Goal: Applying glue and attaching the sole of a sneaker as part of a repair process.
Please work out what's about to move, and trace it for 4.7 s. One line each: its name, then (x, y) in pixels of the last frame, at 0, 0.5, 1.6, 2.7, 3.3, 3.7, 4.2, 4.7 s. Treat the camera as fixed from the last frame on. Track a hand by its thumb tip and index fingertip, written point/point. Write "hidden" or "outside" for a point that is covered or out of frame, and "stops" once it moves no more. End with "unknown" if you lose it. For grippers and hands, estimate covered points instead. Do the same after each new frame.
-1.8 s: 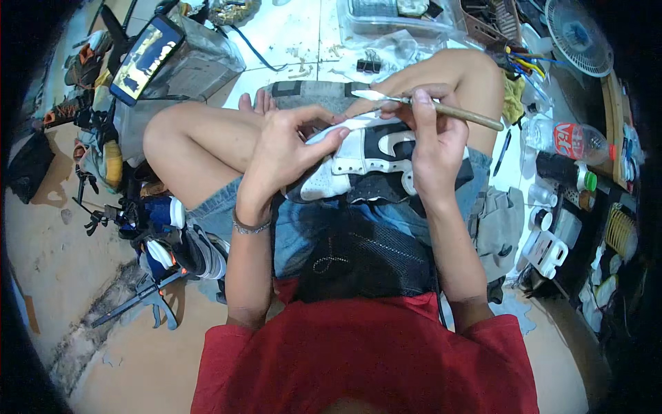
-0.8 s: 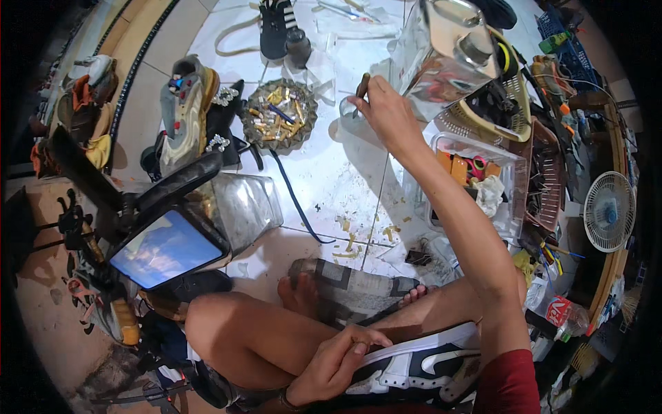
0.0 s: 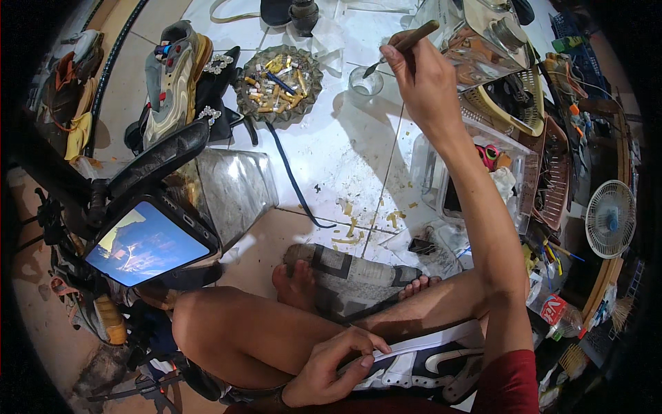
black and white Nike sneaker: (422, 367) (425, 370) (416, 376) (411, 357) (411, 364) (415, 373) stops
wooden-handled palette knife: (401, 46) (414, 38) (616, 154) (517, 369) (470, 362) (460, 369) (453, 374) (450, 376)
left hand: (370, 357)/(372, 353) (374, 362)/(366, 366) (378, 346)/(352, 351) (396, 346)/(398, 320) (413, 358)/(403, 334) (412, 360)/(406, 339) (413, 360)/(405, 337) (412, 360)/(400, 339)
right hand: (380, 50)/(394, 46) (406, 38)/(419, 35) unknown

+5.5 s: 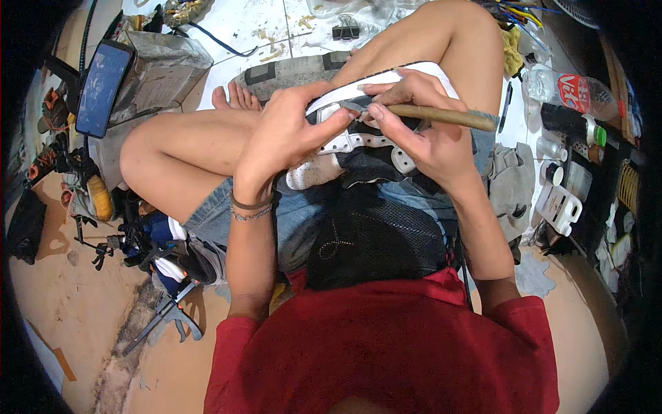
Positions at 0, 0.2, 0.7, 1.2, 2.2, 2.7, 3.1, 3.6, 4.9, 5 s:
wooden-handled palette knife: (416, 112) (416, 104) (423, 92) (413, 95) (404, 78) (406, 83) (396, 82) (417, 83) (406, 84) (398, 80)
right hand: (372, 115)/(383, 104) (371, 109)/(385, 99) (386, 92)/(393, 91) (370, 99)/(376, 92) (365, 86)/(377, 89) (363, 92)/(378, 91) (355, 90)/(368, 86) (374, 89)/(385, 89) (367, 87)/(381, 89) (360, 90)/(373, 88)

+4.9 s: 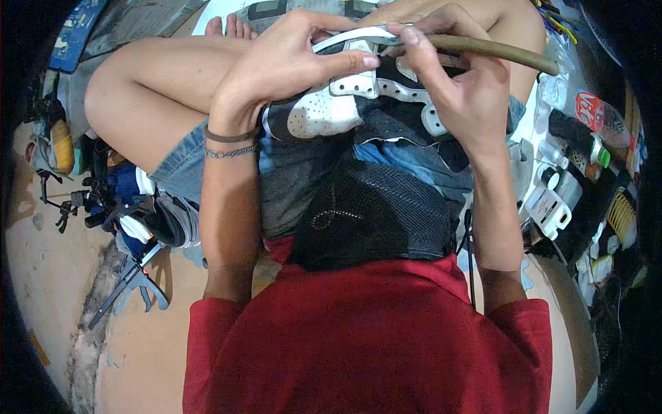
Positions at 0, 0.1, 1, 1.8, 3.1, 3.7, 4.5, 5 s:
black and white Nike sneaker: (381, 87) (381, 85) (382, 87) (384, 86) (385, 86) (387, 88) (392, 80) (393, 71)
wooden-handled palette knife: (460, 43) (451, 37) (467, 76) (435, 103) (442, 103) (469, 91) (494, 74) hidden
left hand: (371, 71)/(365, 39) (375, 69)/(370, 39) (372, 71)/(359, 40) (372, 71)/(363, 42) (376, 76)/(363, 48) (386, 61)/(378, 36) (392, 20)/(377, 14) outside/(254, 29)
right hand: (415, 34)/(427, 41) (404, 34)/(417, 38) (416, 55)/(418, 41) (402, 81)/(402, 70) (402, 88)/(410, 70) (424, 72)/(434, 65) (440, 51)/(455, 38) unknown

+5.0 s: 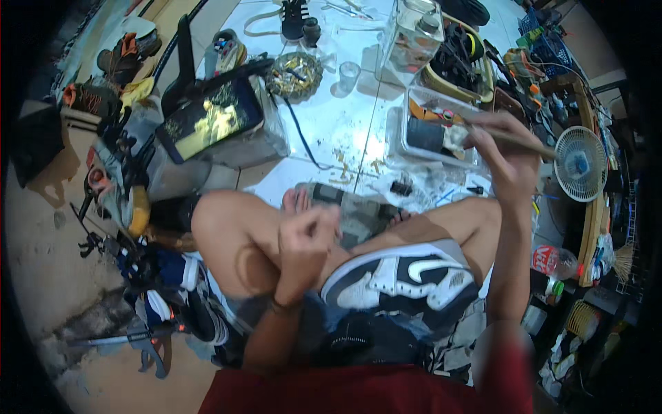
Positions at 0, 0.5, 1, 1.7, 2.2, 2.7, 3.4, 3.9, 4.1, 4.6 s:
wooden-handled palette knife: (501, 135) (358, 60) (352, 65) (380, 36) (358, 55) (490, 57) (482, 266) (449, 280) (447, 280) (444, 277)
left hand: (333, 210)/(333, 233) (334, 211)/(345, 221) (333, 218)/(342, 227) (338, 220)/(345, 221) (349, 211)/(354, 212) (361, 211)/(349, 231) (394, 272)/(385, 249) (396, 265)/(387, 246) (397, 264)/(389, 244) (396, 265)/(391, 241)
right hand: (467, 128)/(464, 117) (346, 66)/(358, 59) (346, 75)/(356, 67) (377, 29)/(375, 40) (351, 57)/(365, 55) (455, 47)/(459, 52) (459, 259)/(461, 248) (428, 269)/(433, 270) (425, 270)/(430, 271) (420, 267)/(426, 267)

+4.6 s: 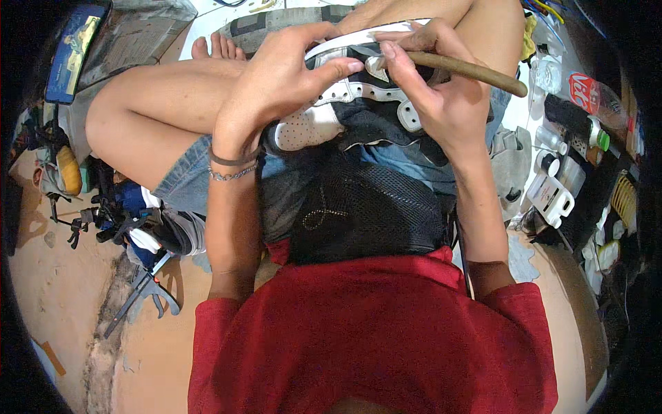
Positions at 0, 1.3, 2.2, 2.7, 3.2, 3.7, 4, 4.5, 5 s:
wooden-handled palette knife: (437, 61) (432, 59) (427, 100) (429, 102) (429, 102) (432, 104) (430, 104) (427, 104) (491, 62)
right hand: (386, 49)/(399, 50) (385, 44)/(399, 51) (390, 84)/(396, 70) (392, 92)/(397, 76) (393, 91)/(397, 76) (395, 95)/(403, 81) (396, 90)/(402, 80) (399, 87)/(401, 77) (458, 40)/(458, 34)

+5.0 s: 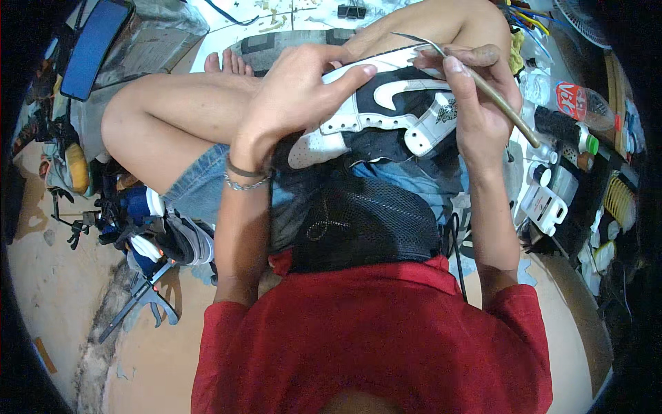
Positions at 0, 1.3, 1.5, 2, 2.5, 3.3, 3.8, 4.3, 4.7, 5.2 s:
black and white Nike sneaker: (372, 109) (360, 113) (355, 112) (367, 110) (360, 109) (360, 111) (370, 103) stops
wooden-handled palette knife: (476, 80) (454, 85) (455, 82) (467, 71) (463, 70) (453, 72) (488, 49) (505, 58) (480, 11) (475, 20)
left hand: (360, 75)/(345, 67) (372, 49)/(360, 42) (371, 27)/(359, 35) (184, 46)/(213, 52) (190, 43)/(215, 46) (371, 57)/(358, 48) outside/(313, 6) (181, 19)/(206, 15) outside outside
right hand: (447, 62)/(447, 56) (424, 67)/(418, 65) (428, 64)/(419, 63) (443, 54)/(433, 57) (435, 53)/(430, 55) (416, 60)/(418, 64) (464, 27)/(458, 36) (500, 41)/(481, 40) outside/(447, 0) (465, 13)/(463, 37)

